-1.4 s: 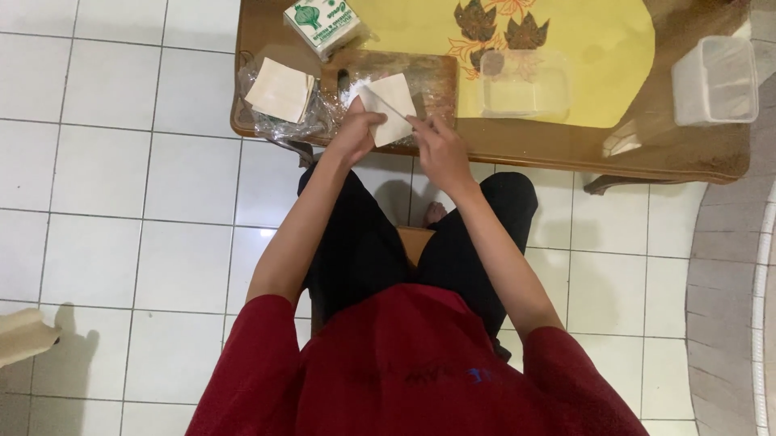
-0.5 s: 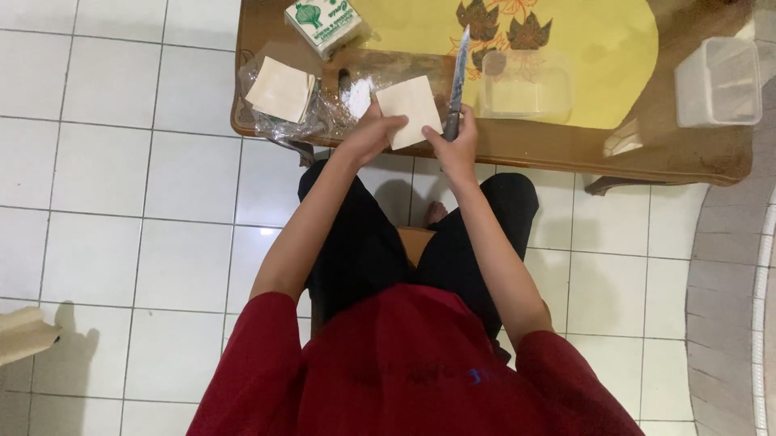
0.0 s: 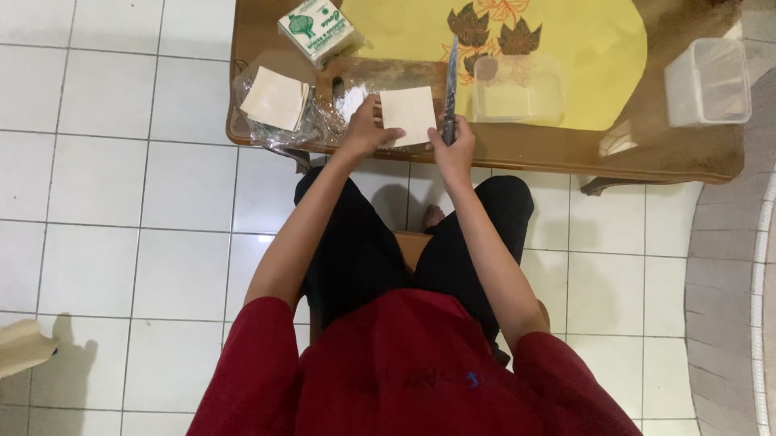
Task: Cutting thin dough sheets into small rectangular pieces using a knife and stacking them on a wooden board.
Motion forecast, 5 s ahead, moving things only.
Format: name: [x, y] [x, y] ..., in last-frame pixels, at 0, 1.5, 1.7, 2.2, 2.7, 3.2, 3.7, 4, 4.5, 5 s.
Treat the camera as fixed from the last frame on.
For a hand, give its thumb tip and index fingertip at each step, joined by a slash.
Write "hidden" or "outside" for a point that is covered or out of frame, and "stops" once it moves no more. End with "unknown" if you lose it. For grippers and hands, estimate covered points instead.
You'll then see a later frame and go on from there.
kitchen knife: [451, 92] [426, 105] [430, 104] [415, 105] stops
left hand: [402, 131]/[387, 104] [400, 127]/[412, 107] [401, 128]/[410, 107] [405, 129]/[409, 102] [404, 129]/[408, 105] [404, 126]/[408, 104] [405, 125]/[409, 103] [406, 125]/[409, 103] [402, 126]/[410, 100] [403, 114]/[410, 102]
right hand: [431, 127]/[438, 115] [431, 128]/[430, 124] [430, 127]/[435, 102] [416, 142]/[417, 110] [418, 143]/[420, 113] [417, 144]/[419, 112] [417, 144]/[420, 112] [417, 145]/[419, 112] [411, 151]/[417, 113] [408, 154]/[415, 118]

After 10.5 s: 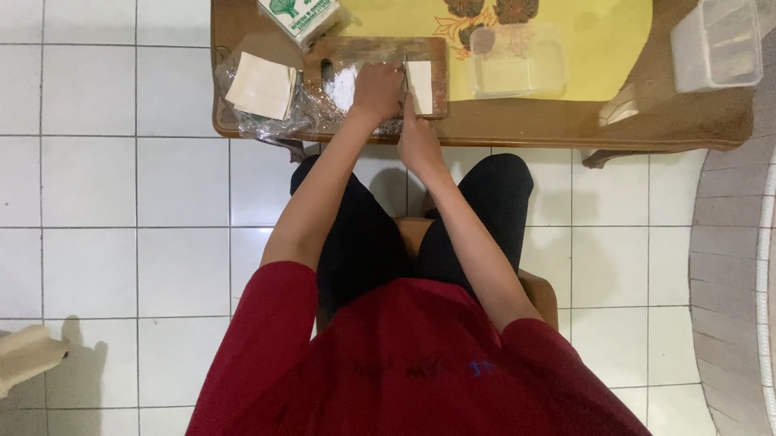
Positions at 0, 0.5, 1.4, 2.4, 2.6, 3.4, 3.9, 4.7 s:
kitchen knife: [407, 88] [405, 91] [411, 97] [409, 102] stops
left hand: [397, 100]/[395, 90] [398, 99]/[396, 84] [394, 102]/[397, 82] [399, 105]/[398, 75] [400, 105]/[401, 71] stops
right hand: [407, 135]/[409, 91] [406, 136]/[408, 93] [412, 145]/[415, 102] [409, 158]/[411, 109] [404, 160]/[410, 112] [402, 162]/[408, 113] [403, 162]/[408, 113] [399, 154]/[406, 106]

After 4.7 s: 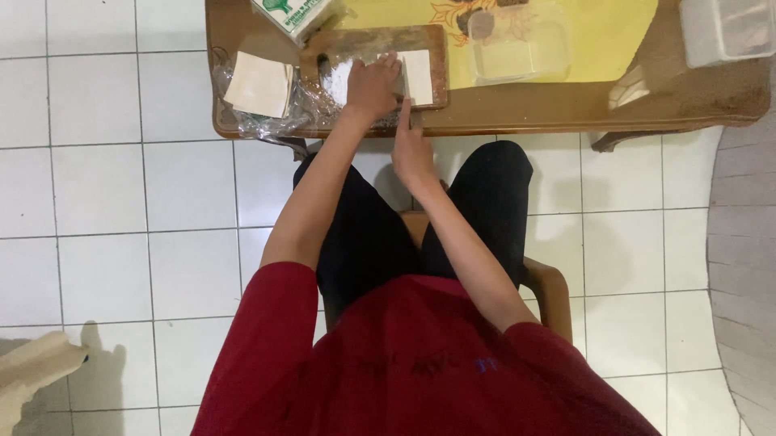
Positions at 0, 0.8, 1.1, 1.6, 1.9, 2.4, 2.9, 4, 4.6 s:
kitchen knife: [406, 92] [406, 87] [406, 94] [406, 109] [407, 114] [404, 93] [404, 95] [405, 117] [406, 89]
right hand: [401, 147]/[407, 97] [406, 136]/[408, 89] [404, 151]/[408, 98] [405, 166]/[408, 116] [409, 171]/[411, 124] [403, 144]/[407, 97] [402, 148]/[407, 99] [403, 171]/[406, 126] [414, 141]/[409, 91]

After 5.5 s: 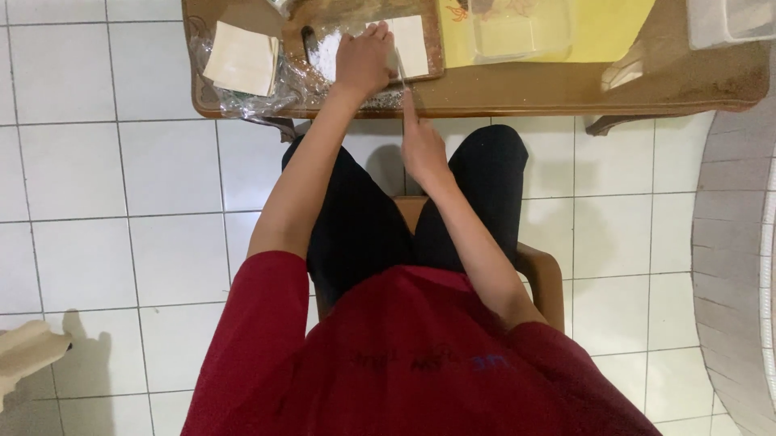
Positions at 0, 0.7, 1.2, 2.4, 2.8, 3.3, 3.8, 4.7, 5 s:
kitchen knife: [404, 85] [402, 71] [403, 75] [428, 115] [474, 99] [461, 96] [455, 76] [456, 86] [462, 83]
small stack of pale dough sheets: [404, 47] [404, 47] [405, 47] [402, 49] [403, 41] [402, 43] [401, 46] [387, 50] [386, 52]
left hand: [394, 73]/[390, 33] [390, 68]/[388, 30] [386, 72]/[389, 35] [403, 76]/[388, 61] [422, 80]/[413, 53] [364, 38]/[368, 39] [411, 76]/[391, 49] [400, 72]/[383, 67] [397, 88]/[391, 62]
right hand: [411, 139]/[408, 90] [407, 128]/[404, 74] [405, 134]/[405, 76] [426, 161]/[435, 120] [465, 146]/[484, 108] [453, 143]/[471, 104] [443, 118]/[483, 74] [444, 125]/[481, 83] [447, 121]/[487, 79]

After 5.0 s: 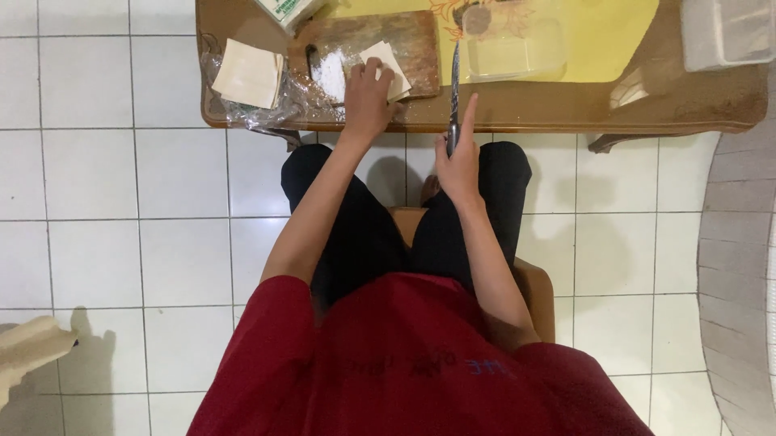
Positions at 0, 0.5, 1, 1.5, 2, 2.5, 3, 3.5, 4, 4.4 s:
kitchen knife: [455, 99] [450, 97] [456, 101] [462, 102] [479, 106] [478, 107] [476, 112] [417, 30] [412, 66] [408, 85]
small stack of pale dough sheets: [386, 68] [387, 64] [389, 65] [391, 60] [401, 63] [394, 58] [393, 57] [394, 55] [395, 72] [395, 75]
left hand: [396, 103]/[390, 78] [387, 97]/[384, 91] [387, 97]/[380, 95] [413, 80]/[381, 47] [404, 87]/[393, 61] [397, 76]/[383, 66] [397, 79]/[377, 71] [384, 78]/[381, 72] [372, 93]/[390, 57] [376, 88]/[389, 60]
right hand: [441, 135]/[479, 96] [438, 133]/[475, 93] [440, 135]/[478, 98] [447, 139]/[488, 101] [459, 142]/[501, 106] [460, 143]/[502, 108] [459, 149]/[496, 113] [412, 66]/[441, 12] [418, 105]/[436, 47] [410, 112]/[423, 61]

